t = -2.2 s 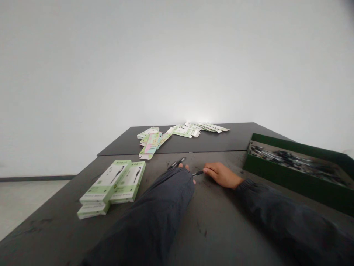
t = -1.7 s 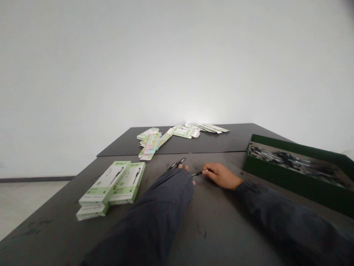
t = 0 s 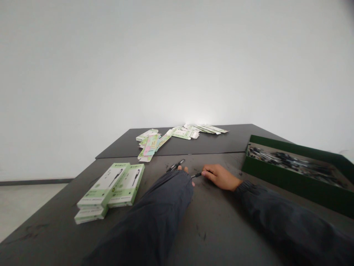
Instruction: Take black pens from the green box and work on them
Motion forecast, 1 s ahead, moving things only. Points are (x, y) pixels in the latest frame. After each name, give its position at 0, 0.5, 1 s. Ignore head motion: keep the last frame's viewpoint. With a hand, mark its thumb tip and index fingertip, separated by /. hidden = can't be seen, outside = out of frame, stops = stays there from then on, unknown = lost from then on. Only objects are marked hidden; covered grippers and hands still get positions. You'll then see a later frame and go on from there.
right hand: (203, 173)/(207, 179) (203, 173)/(209, 179) (202, 170)/(202, 174)

